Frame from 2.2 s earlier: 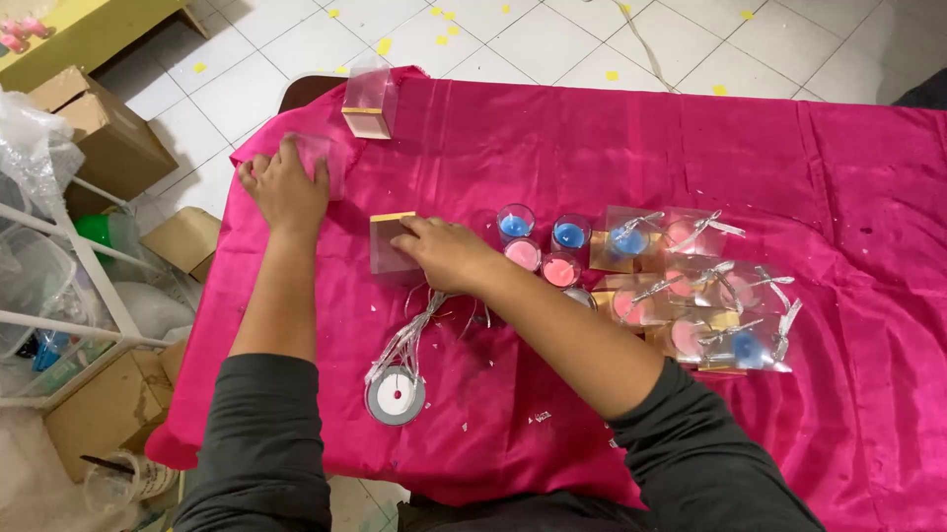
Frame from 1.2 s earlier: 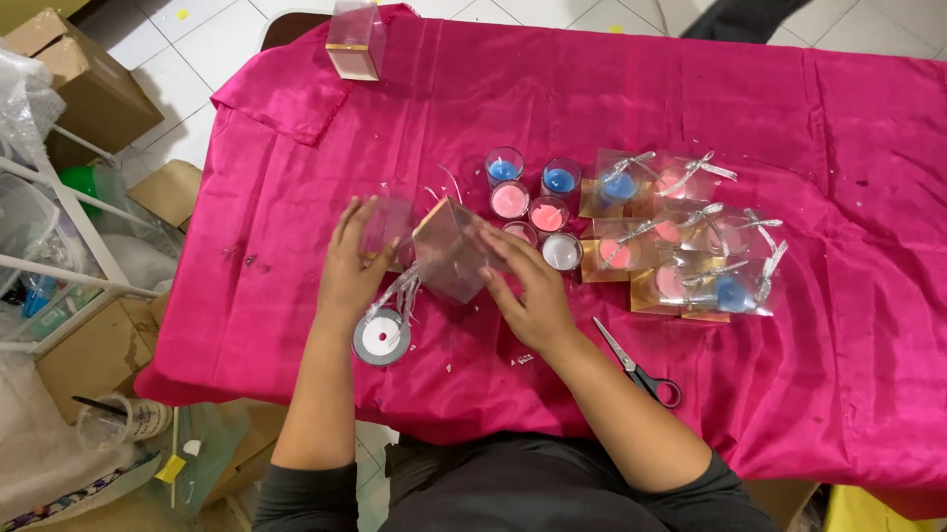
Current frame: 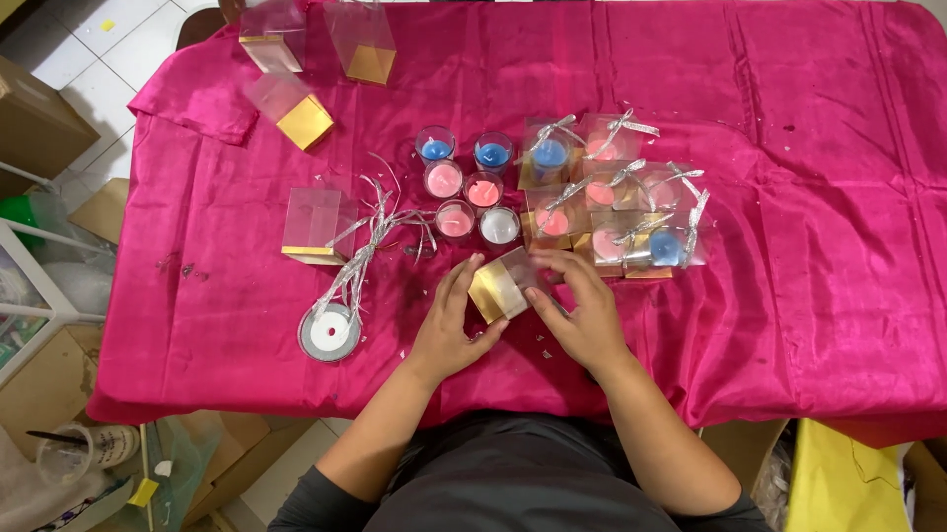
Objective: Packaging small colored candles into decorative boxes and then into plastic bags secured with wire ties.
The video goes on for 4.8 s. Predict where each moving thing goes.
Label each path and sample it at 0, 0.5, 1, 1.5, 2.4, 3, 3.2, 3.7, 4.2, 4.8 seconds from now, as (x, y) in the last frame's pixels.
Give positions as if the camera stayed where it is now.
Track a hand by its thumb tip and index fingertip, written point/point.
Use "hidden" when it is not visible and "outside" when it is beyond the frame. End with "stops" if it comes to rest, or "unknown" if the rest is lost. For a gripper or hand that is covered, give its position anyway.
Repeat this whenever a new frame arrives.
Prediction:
clear box with gold base: (503, 287) (507, 293) (511, 294) (517, 311) (504, 300) (502, 293) (504, 298) (504, 301) (489, 293) (488, 289)
left hand: (506, 323)/(475, 259) (503, 325)/(474, 264) (504, 320)/(500, 282) (505, 341)/(504, 285) (475, 333)/(492, 297) (488, 329)/(477, 296) (506, 340)/(481, 301) (506, 335)/(483, 306) (492, 319)/(469, 293) (493, 317)/(469, 289)
right hand: (527, 287)/(533, 261) (530, 311)/(519, 272) (533, 297)/(535, 294) (521, 301)/(525, 295) (510, 326)/(516, 315) (534, 324)/(531, 311) (550, 306)/(534, 314) (531, 261)/(531, 242) (485, 253)/(496, 200) (495, 240)/(509, 175)

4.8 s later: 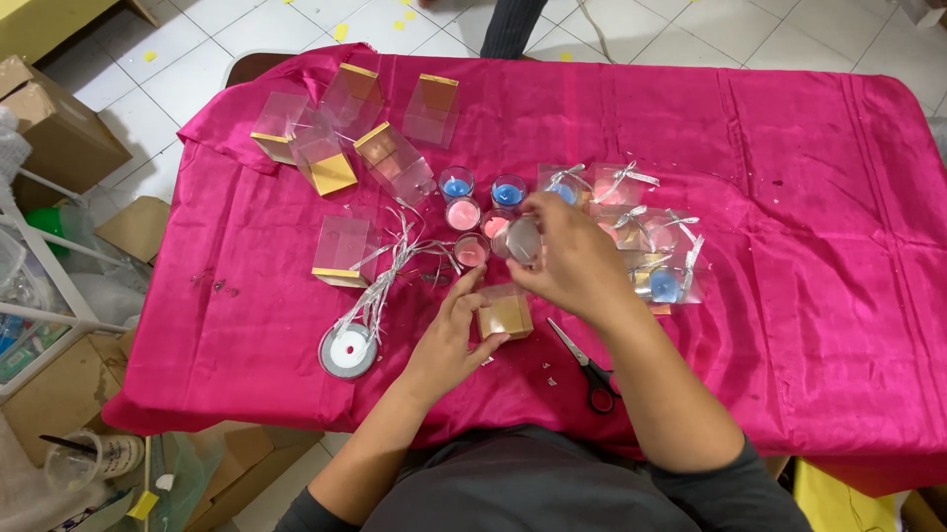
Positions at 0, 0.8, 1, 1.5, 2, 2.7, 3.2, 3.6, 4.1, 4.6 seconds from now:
clear box with gold base: (503, 312) (527, 317) stops
white candle in glass: (519, 239) (529, 300) (523, 297) (518, 287) (521, 285) (524, 288) (516, 285) (519, 288) (538, 276) (551, 296)
left hand: (507, 337)/(486, 310) (533, 315)/(522, 273) (525, 304)/(525, 274) (519, 300)/(520, 263) (519, 289)/(520, 263) (520, 292)/(524, 268) (525, 300)/(509, 265) (527, 303)/(509, 268) (540, 320)/(500, 264) (514, 354)/(491, 283)
right hand: (513, 266)/(528, 209) (545, 329)/(538, 291) (544, 302)/(541, 286) (542, 294)/(543, 279) (542, 293)/(541, 276) (538, 291)/(539, 289) (551, 273)/(544, 281) (538, 287)/(539, 280) (531, 299)/(553, 248) (543, 311)/(572, 274)

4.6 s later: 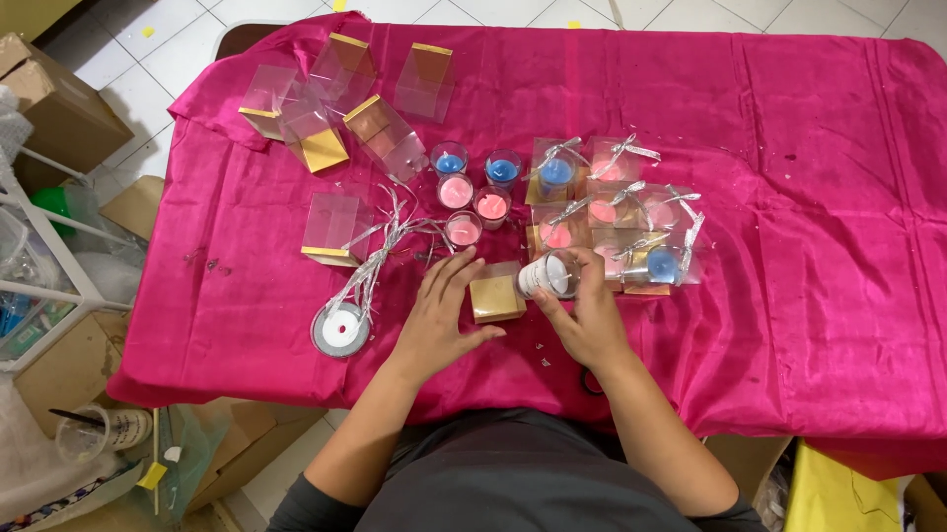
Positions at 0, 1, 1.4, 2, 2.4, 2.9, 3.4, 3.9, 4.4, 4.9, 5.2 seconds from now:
white candle in glass: (545, 276) (548, 261) (526, 289) (504, 280) (502, 283) (517, 252) (502, 250) (528, 262) (527, 263) (533, 249) (522, 259)
left hand: (505, 335)/(482, 263) (500, 324)/(504, 281) (501, 325)/(503, 260) (506, 335)/(489, 271) (512, 337)/(494, 270) (503, 327)/(487, 259) (506, 328)/(482, 250) (503, 324)/(481, 261) (501, 315)/(507, 269) (499, 314)/(508, 296) (502, 310)/(493, 285)
right hand: (535, 291)/(567, 253) (566, 283)/(566, 247) (538, 321)/(548, 255) (515, 315)/(518, 247) (513, 323)/(511, 252) (517, 275)/(537, 227) (506, 267)/(513, 233) (529, 256)/(531, 240) (536, 252)/(521, 251) (531, 257)/(529, 221) (520, 290)/(513, 232)

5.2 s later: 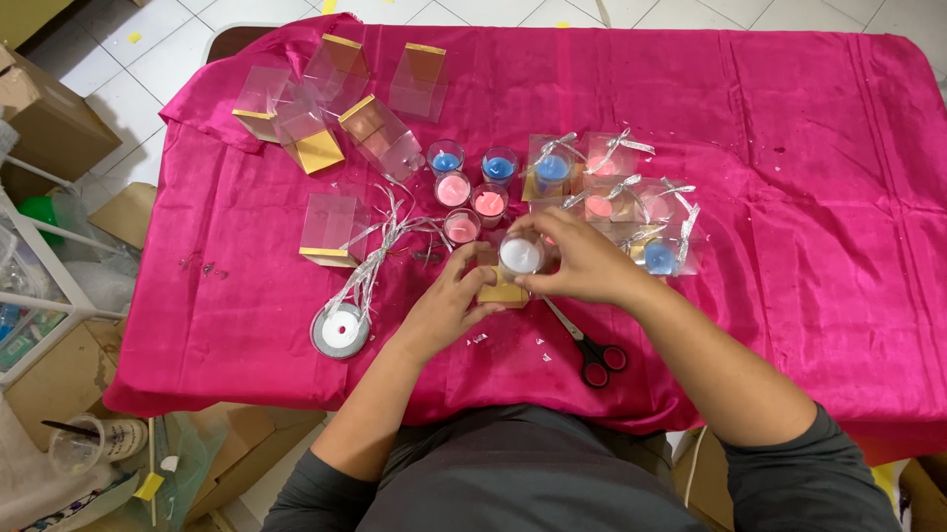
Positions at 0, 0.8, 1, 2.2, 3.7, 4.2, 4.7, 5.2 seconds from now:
white candle in glass: (521, 256) (503, 284) stops
bundle of silver ribbon ties: (380, 251) (380, 251) (380, 251) (380, 251) (379, 243) (421, 241) (452, 268) (476, 275)
left hand: (502, 308)/(492, 283) (506, 308)/(486, 282) (507, 307)/(488, 282) (506, 301)/(493, 283) (425, 263)/(419, 231) (419, 267)/(412, 246) (452, 276)/(434, 253) (474, 287)/(467, 265)
right hand: (520, 287)/(511, 229) (531, 296)/(496, 271) (522, 300)/(507, 280) (511, 306)/(504, 289) (525, 278)/(533, 263) (525, 287)/(526, 278) (500, 270)/(488, 258) (498, 267)/(493, 259)

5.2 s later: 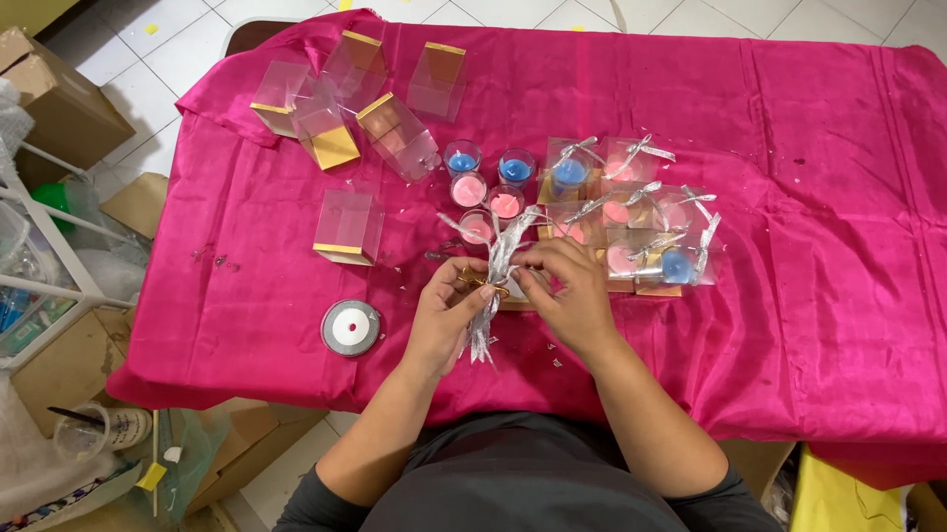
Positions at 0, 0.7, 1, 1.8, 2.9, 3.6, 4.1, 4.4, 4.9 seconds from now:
bundle of silver ribbon ties: (493, 278) (487, 281) (479, 277) (417, 264) (405, 268) stops
single silver ribbon tie: hidden (523, 268) (530, 259) (557, 246) (568, 268) (590, 281) (569, 319) (565, 332) (552, 338)
left hand: (490, 290)/(483, 267) (488, 287)/(476, 273) (480, 286)/(465, 274) (419, 268)/(405, 258) (495, 298)/(516, 300) (523, 337)/(541, 343) (504, 297)/(496, 280) (516, 296)/(504, 267) (518, 288)/(514, 280)
right hand: (516, 271)/(512, 262) (543, 258)/(543, 263) (562, 244)/(561, 245) (614, 224)/(607, 238) (601, 248)/(611, 247) (673, 223)/(676, 234) (557, 271)/(566, 267) (539, 295)/(542, 286) (535, 296)/(534, 304)

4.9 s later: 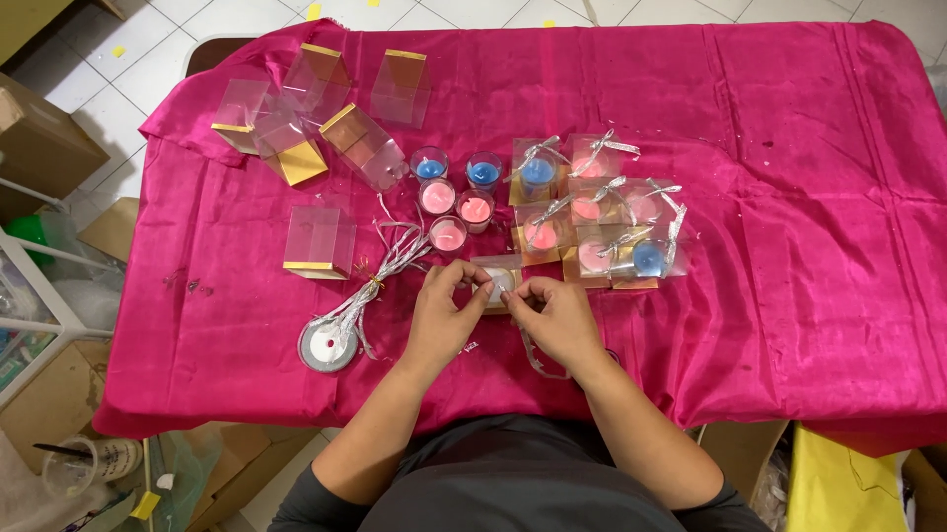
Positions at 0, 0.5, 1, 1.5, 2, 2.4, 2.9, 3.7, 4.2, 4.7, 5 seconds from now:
single silver ribbon tie: (528, 340) (521, 339) (522, 338) (509, 315) (501, 323) (492, 329) (503, 323) stops
left hand: (491, 293)/(486, 284) (478, 270)/(493, 281) (495, 291)/(496, 283) (500, 276)/(503, 273) (480, 272)/(491, 263) (482, 247)/(489, 241) (483, 250)/(488, 244) (486, 256)/(491, 248) (493, 251)/(501, 244) (494, 246)/(493, 245) (490, 256)/(503, 251)
right hand: (509, 299)/(509, 307) (507, 292)/(504, 301) (504, 293)/(502, 300) (505, 282)/(503, 282) (519, 274)/(517, 278) (503, 262)/(501, 271) (499, 256)/(496, 264) stops

